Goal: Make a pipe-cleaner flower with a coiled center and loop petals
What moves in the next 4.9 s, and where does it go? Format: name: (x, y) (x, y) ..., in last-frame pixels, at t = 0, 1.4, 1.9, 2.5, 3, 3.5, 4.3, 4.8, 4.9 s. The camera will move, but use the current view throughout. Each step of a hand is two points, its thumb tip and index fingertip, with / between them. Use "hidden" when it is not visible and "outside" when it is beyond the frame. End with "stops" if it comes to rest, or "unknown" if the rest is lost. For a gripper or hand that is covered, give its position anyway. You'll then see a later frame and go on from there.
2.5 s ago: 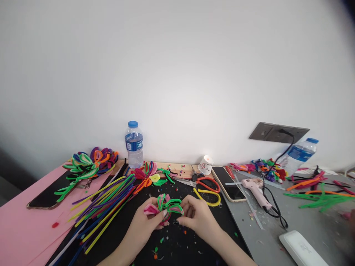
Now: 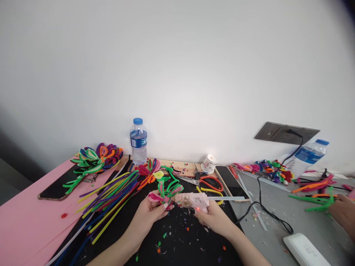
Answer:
pink and green looped pipe-cleaner flower: (165, 195) (167, 196) (163, 194) (163, 194) (170, 203) (168, 204) (170, 206) (168, 200) (167, 199)
pale pink hot glue gun: (194, 201) (193, 202) (215, 188) (251, 177) (258, 186) stops
short folded green pipe cleaner: (171, 173) (171, 173) (171, 173) (171, 173) (171, 173) (171, 173) (172, 176) (198, 179) (200, 183)
left hand: (171, 200)/(167, 194) (169, 202)/(166, 192) (167, 196)/(163, 189) (169, 199)/(163, 192) (172, 208)/(170, 201) (169, 209)/(169, 201) (170, 213)/(170, 201) (169, 203)/(168, 197) (168, 201)/(168, 197)
right hand: (196, 212)/(194, 208) (194, 213)/(196, 212) (212, 191)/(210, 195) (249, 183)/(255, 181) (258, 192)/(267, 191) (202, 177)/(197, 177) (181, 177)/(175, 176) (196, 178)/(193, 176) (197, 182)/(195, 180)

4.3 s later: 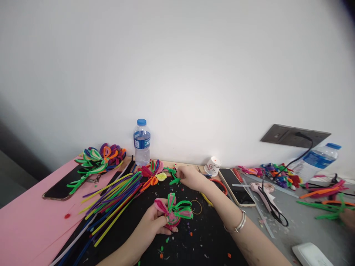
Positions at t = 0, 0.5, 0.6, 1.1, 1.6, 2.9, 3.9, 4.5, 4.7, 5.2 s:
pink and green looped pipe-cleaner flower: (173, 210) (171, 203) (170, 203) (168, 201) (170, 203) (167, 200) (171, 206) (173, 208) stops
short folded green pipe cleaner: (175, 179) (203, 183) (205, 187) (198, 200) (187, 207) (184, 212) (187, 210) (186, 212) stops
left hand: (173, 217)/(173, 205) (173, 206)/(172, 200) (172, 205)/(171, 200) (172, 202)/(167, 195) (172, 205)/(170, 201) (175, 216)/(174, 200) (175, 211)/(173, 199) (176, 213)/(175, 201) (177, 214)/(175, 201) (177, 214)/(176, 203)
right hand: (185, 179)/(178, 178) (200, 181)/(198, 180) (201, 185)/(200, 184) (195, 200)/(200, 199) (187, 208)/(189, 212) (187, 213)/(184, 215) (188, 212)/(195, 216) (188, 214)/(196, 217) (188, 215)/(196, 218) (188, 216)/(194, 220)

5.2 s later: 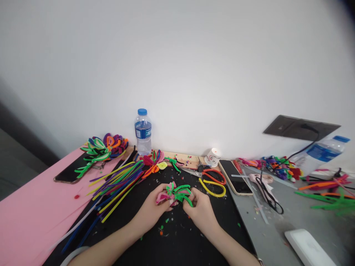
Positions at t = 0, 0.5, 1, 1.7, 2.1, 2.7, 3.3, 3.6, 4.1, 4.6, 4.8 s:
left hand: (176, 199)/(175, 189) (176, 199)/(175, 190) (177, 199)/(175, 190) (177, 197)/(174, 191) (176, 195)/(173, 189) (176, 196)/(174, 191) (177, 197)/(175, 190) (177, 197)/(176, 189) (177, 199)/(175, 191) (175, 194)/(170, 190) (175, 193)/(169, 192)
right hand: (187, 201)/(192, 204) (187, 202)/(192, 205) (186, 203)/(191, 206) (185, 204)/(190, 208) (184, 201)/(190, 207) (185, 202)/(187, 208) (183, 199)/(182, 208) (182, 199)/(183, 208) (182, 201)/(182, 202) (190, 189)/(188, 191) (194, 188)/(190, 183)

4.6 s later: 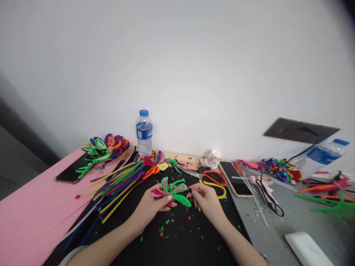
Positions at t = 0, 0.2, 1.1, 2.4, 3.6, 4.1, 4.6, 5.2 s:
pink and green looped pipe-cleaner flower: (168, 191) (168, 191) (177, 201) (175, 202) (169, 188) (167, 184) (167, 177) (169, 181)
pale pink hot glue gun: (262, 185) (262, 185) (262, 185) (262, 185) hidden (236, 171) (208, 188) (202, 192)
short folded green pipe cleaner: (182, 200) (181, 201) (183, 223) (177, 225) (183, 197) (181, 192) (180, 176) (183, 177)
left hand: (176, 195)/(171, 191) (176, 194)/(169, 193) (179, 203)/(177, 206) (177, 201)/(172, 206) (170, 187)/(169, 187) (168, 186)/(167, 184) (165, 187)/(165, 177) (159, 178)/(168, 181)
right hand: (191, 190)/(189, 192) (194, 189)/(190, 184) (189, 195)/(194, 206) (217, 173)/(214, 176) unknown

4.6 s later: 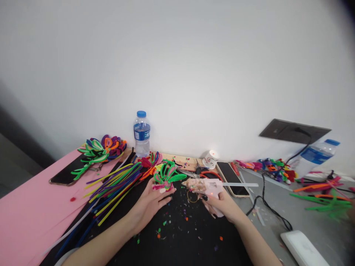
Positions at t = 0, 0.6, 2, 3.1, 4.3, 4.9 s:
pink and green looped pipe-cleaner flower: (165, 178) (167, 183) (169, 186) (166, 189) stops
pale pink hot glue gun: (206, 188) (200, 193) (196, 195) hidden (193, 196) (193, 196)
left hand: (163, 188)/(163, 178) (157, 179)/(166, 182) (166, 188)/(169, 184) (168, 190)/(169, 182) stops
right hand: (203, 196)/(202, 189) (196, 200)/(195, 193) (196, 202)/(196, 206) unknown

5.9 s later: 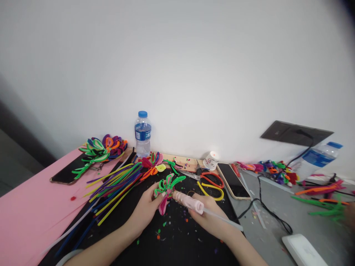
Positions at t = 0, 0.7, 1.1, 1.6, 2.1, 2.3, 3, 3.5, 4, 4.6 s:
pink and green looped pipe-cleaner flower: (166, 191) (163, 187) (163, 186) (163, 188) (167, 198) (168, 199) (168, 200) (168, 198) (166, 197) (168, 200)
pale pink hot glue gun: (190, 202) (204, 189) (238, 172) (251, 177) (251, 180) (255, 184) stops
short folded green pipe cleaner: (179, 180) (174, 176) (173, 175) (174, 177) (181, 189) (184, 192) (185, 194) (183, 190) (178, 185) (181, 188)
short black pipe cleaner piece: (179, 166) (179, 166) (179, 166) (179, 166) (179, 166) (179, 166) (177, 164) (194, 166) (191, 189) (184, 198)
left hand: (168, 191)/(169, 183) (165, 188)/(167, 183) (165, 187)/(167, 183) (166, 188)/(167, 184) (171, 195)/(173, 191) (172, 197)/(174, 193) (174, 198)/(175, 197) (173, 196)/(173, 193) (171, 194)/(169, 188) (173, 197)/(170, 189)
right hand: (193, 207)/(197, 213) (201, 196)/(203, 199) (236, 175)/(230, 171) (252, 182)/(254, 182) (252, 179)/(253, 174) (228, 170)/(223, 166) (182, 166)/(180, 167) (200, 172)/(194, 168) (193, 190)/(192, 187) (187, 200)/(192, 206)

